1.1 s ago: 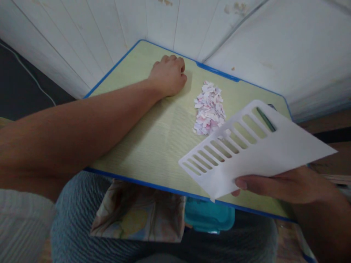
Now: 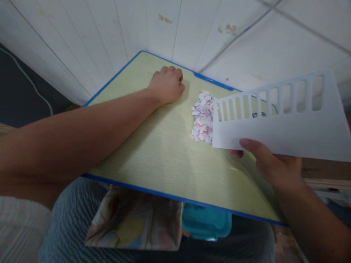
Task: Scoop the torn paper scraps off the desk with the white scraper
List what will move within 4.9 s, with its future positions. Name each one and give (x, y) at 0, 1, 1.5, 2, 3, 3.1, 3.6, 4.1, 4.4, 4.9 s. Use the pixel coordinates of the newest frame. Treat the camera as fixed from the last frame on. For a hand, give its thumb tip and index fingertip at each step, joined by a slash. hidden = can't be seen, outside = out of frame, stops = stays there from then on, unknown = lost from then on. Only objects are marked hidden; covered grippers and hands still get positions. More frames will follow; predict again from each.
white slotted plastic scraper: (281, 121) (259, 131) (279, 124) (258, 134) (262, 131) (258, 134) (274, 128) (288, 189) (285, 191) (267, 194)
right hand: (235, 139)/(243, 154) (219, 154)/(219, 160) (250, 146)/(261, 138) (233, 155)/(239, 155) (217, 152)/(219, 157) (212, 158)/(214, 160) (229, 148)/(236, 159) (236, 181)/(238, 184) (231, 185)/(234, 183) (219, 194)/(225, 195)

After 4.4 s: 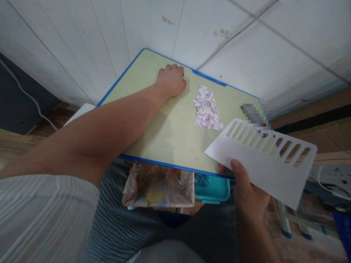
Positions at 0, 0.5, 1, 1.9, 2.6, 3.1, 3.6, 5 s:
white slotted plastic scraper: (266, 157) (254, 161) (256, 152) (249, 146) (239, 136) (237, 135) (234, 139) (216, 141)
left hand: (184, 83)/(185, 78) (186, 85)/(189, 79) (184, 82)/(187, 81) (183, 81)/(185, 80) (183, 81)/(186, 79) (183, 81)/(185, 80) (183, 81)/(186, 78) (177, 81)/(179, 82)
right hand: (228, 159)/(230, 160) (219, 166)/(223, 168) (222, 154)/(221, 161) (222, 154)/(225, 156) (217, 143)/(215, 157) (213, 144)/(213, 160) (210, 150)/(213, 160) (200, 155)/(198, 158)

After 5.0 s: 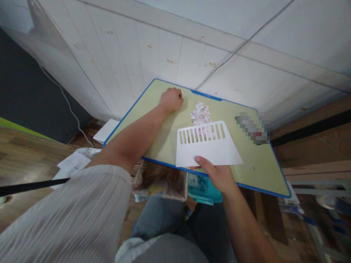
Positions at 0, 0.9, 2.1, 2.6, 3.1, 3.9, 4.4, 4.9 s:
white slotted plastic scraper: (207, 146) (240, 121) (234, 130) (230, 137) (236, 137) (235, 139) (228, 143) (236, 148)
pile of torn paper scraps: (201, 116) (201, 116) (197, 120) (196, 121) (198, 121) stops
small white paper scrap: hidden hidden hidden (193, 146) (194, 154) (194, 154) (197, 164) (210, 176)
right hand: (193, 157)/(194, 161) (231, 128)/(235, 129) (215, 133)/(216, 144) (213, 144)/(214, 156) (216, 143)/(215, 152) (217, 146)/(219, 155) (215, 152)/(220, 159) (227, 157)/(232, 154)

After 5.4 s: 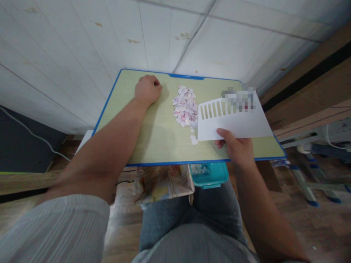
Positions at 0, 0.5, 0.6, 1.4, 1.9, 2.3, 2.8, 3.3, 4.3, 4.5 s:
white slotted plastic scraper: (233, 119) (238, 118) (239, 118) (233, 125) (230, 128) (237, 117) (235, 115) (239, 120) (218, 109) (219, 110)
small clump of paper scraps: (194, 140) (199, 140) (199, 139) (207, 155) (212, 165) hidden hidden hidden hidden hidden
left hand: (157, 87)/(160, 86) (165, 82)/(158, 90) (166, 82)/(158, 90) (158, 88)/(161, 86) stops
right hand: (216, 130)/(221, 140) (219, 129)/(223, 138) (221, 129)/(224, 138) (223, 136)/(229, 139) (223, 137)/(228, 134) (220, 127)/(223, 131) (217, 126)/(218, 133) (226, 128)/(231, 132) (200, 122)/(204, 133) (203, 124)/(206, 132)

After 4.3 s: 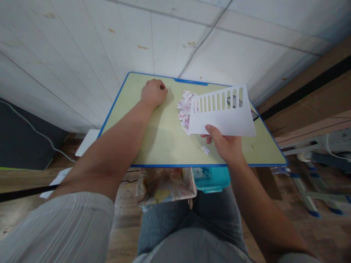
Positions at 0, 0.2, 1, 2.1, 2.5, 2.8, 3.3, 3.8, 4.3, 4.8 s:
white slotted plastic scraper: (222, 114) (223, 115) (224, 115) (233, 126) (241, 134) (243, 135) (232, 134) (226, 133) (234, 134) (239, 139)
left hand: (162, 90)/(165, 91) (162, 90)/(165, 91) (163, 90)/(166, 89) (160, 93)/(163, 93) (165, 92)/(160, 96) (164, 87)/(160, 92) (144, 110)/(143, 107) (144, 112)/(141, 108) (156, 98)/(153, 92) (158, 95)/(156, 87)
right hand: (204, 126)/(207, 137) (207, 128)/(209, 136) (206, 127)/(208, 140) (219, 137)/(223, 151) (221, 146)/(221, 153) (224, 148)/(225, 158) (218, 134)/(222, 144) (218, 134)/(217, 138) (222, 142)/(225, 151) (228, 148)/(232, 148)

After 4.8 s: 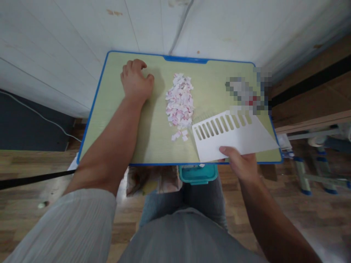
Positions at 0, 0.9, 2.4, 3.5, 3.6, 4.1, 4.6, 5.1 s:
white slotted plastic scraper: (231, 137) (230, 127) (231, 138) (242, 138) (240, 140) (240, 132) (231, 135) (205, 141)
left hand: (147, 78)/(144, 68) (153, 78)/(151, 73) (151, 77)/(151, 73) (154, 77)/(154, 74) stops
right hand: (218, 146)/(223, 146) (211, 134)/(210, 150) (216, 147)/(222, 155) (224, 145)/(230, 157) (223, 147)/(230, 159) (218, 139)/(219, 151) (211, 143)/(214, 159) (188, 151)/(193, 166)

